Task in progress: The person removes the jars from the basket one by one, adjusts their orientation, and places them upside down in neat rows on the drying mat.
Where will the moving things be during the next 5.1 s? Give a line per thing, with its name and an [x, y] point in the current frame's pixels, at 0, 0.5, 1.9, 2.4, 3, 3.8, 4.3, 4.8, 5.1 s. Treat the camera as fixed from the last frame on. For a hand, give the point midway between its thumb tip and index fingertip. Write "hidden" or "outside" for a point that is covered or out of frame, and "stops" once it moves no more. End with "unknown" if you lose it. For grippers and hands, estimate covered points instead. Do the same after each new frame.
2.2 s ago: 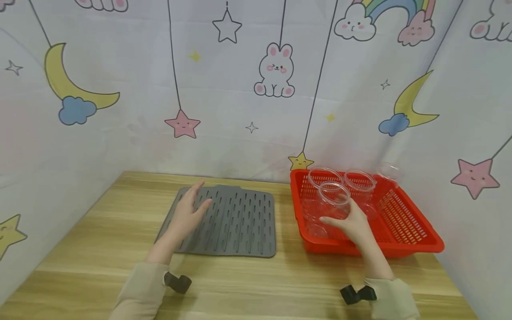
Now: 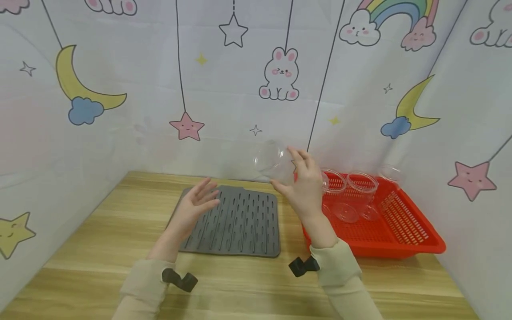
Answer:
tall clear plastic jar: [290, 171] [262, 185] [255, 200] [252, 198] [252, 196] [251, 193] [240, 186] [230, 178] [220, 173]
left hand: [210, 188] [213, 190] [220, 195] [217, 193] [216, 192] [214, 192] [198, 186] [176, 187] [172, 194]
right hand: [274, 163] [240, 182] [233, 202] [281, 181] [281, 185] [278, 182] [266, 171] [247, 163] [232, 158]

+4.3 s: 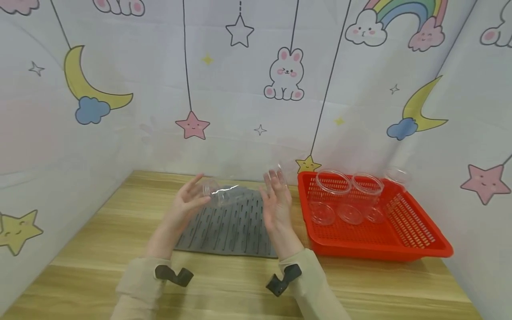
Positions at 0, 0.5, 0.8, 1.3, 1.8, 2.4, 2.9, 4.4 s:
tall clear plastic jar: [244, 186] [234, 178] [224, 173] [211, 174] [205, 180] [201, 181] [200, 181] [198, 179]
left hand: [203, 185] [181, 186] [176, 193] [171, 201] [171, 206] stops
right hand: [271, 171] [252, 164] [237, 158] [216, 158] [206, 164] [200, 164] [197, 163] [246, 152]

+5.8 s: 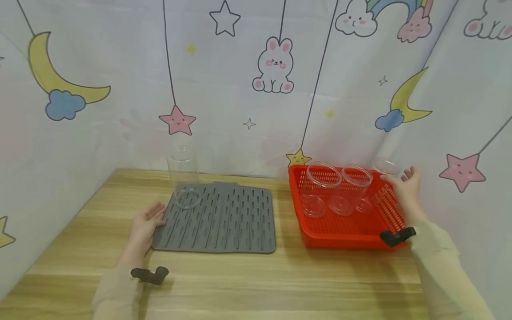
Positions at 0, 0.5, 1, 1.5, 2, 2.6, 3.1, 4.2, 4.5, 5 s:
slim clear plastic jar: [375, 186] [375, 187] [374, 186] [382, 178] [391, 155] [342, 135] [288, 161] [257, 192] [254, 192] [250, 190]
left hand: [160, 210] [159, 210] [159, 210] [158, 207] [156, 200] [163, 177] [191, 177] [221, 193] [220, 193] [213, 190]
right hand: [391, 169] [380, 174] [377, 174] [384, 166] [390, 144] [330, 132] [266, 161] [231, 196] [228, 200] [249, 185]

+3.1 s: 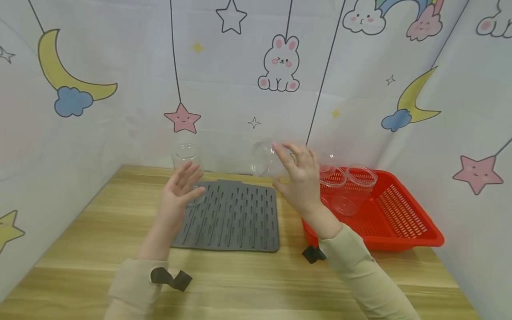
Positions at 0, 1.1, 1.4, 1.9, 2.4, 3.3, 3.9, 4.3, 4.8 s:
slim clear plastic jar: [293, 160] [261, 191] [258, 191] [254, 189] [253, 188] [257, 187] [257, 186] [252, 181] [249, 170]
left hand: [195, 174] [225, 191] [223, 192] [217, 188] [217, 188] [219, 189] [219, 188] [206, 180] [172, 174]
right hand: [271, 160] [235, 194] [232, 198] [253, 183] [300, 174] [284, 178] [285, 174] [281, 166] [275, 155]

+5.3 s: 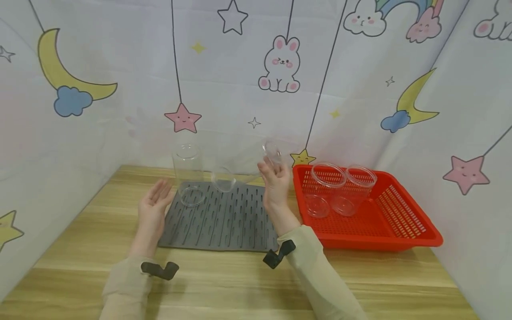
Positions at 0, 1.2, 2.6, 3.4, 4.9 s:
slim clear plastic jar: [249, 166] [225, 176] [219, 177] stops
left hand: [165, 187] [164, 204] [164, 209] stops
right hand: [263, 154] [227, 163] [217, 158] [222, 154] [343, 153]

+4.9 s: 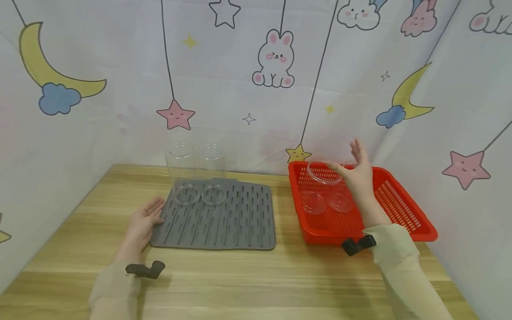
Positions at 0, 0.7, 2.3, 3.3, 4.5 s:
wide clear plastic jar: [346, 191] [350, 188] [359, 185] [376, 155] [270, 183]
right hand: [336, 149] [353, 178] [350, 181] [368, 146] [257, 181]

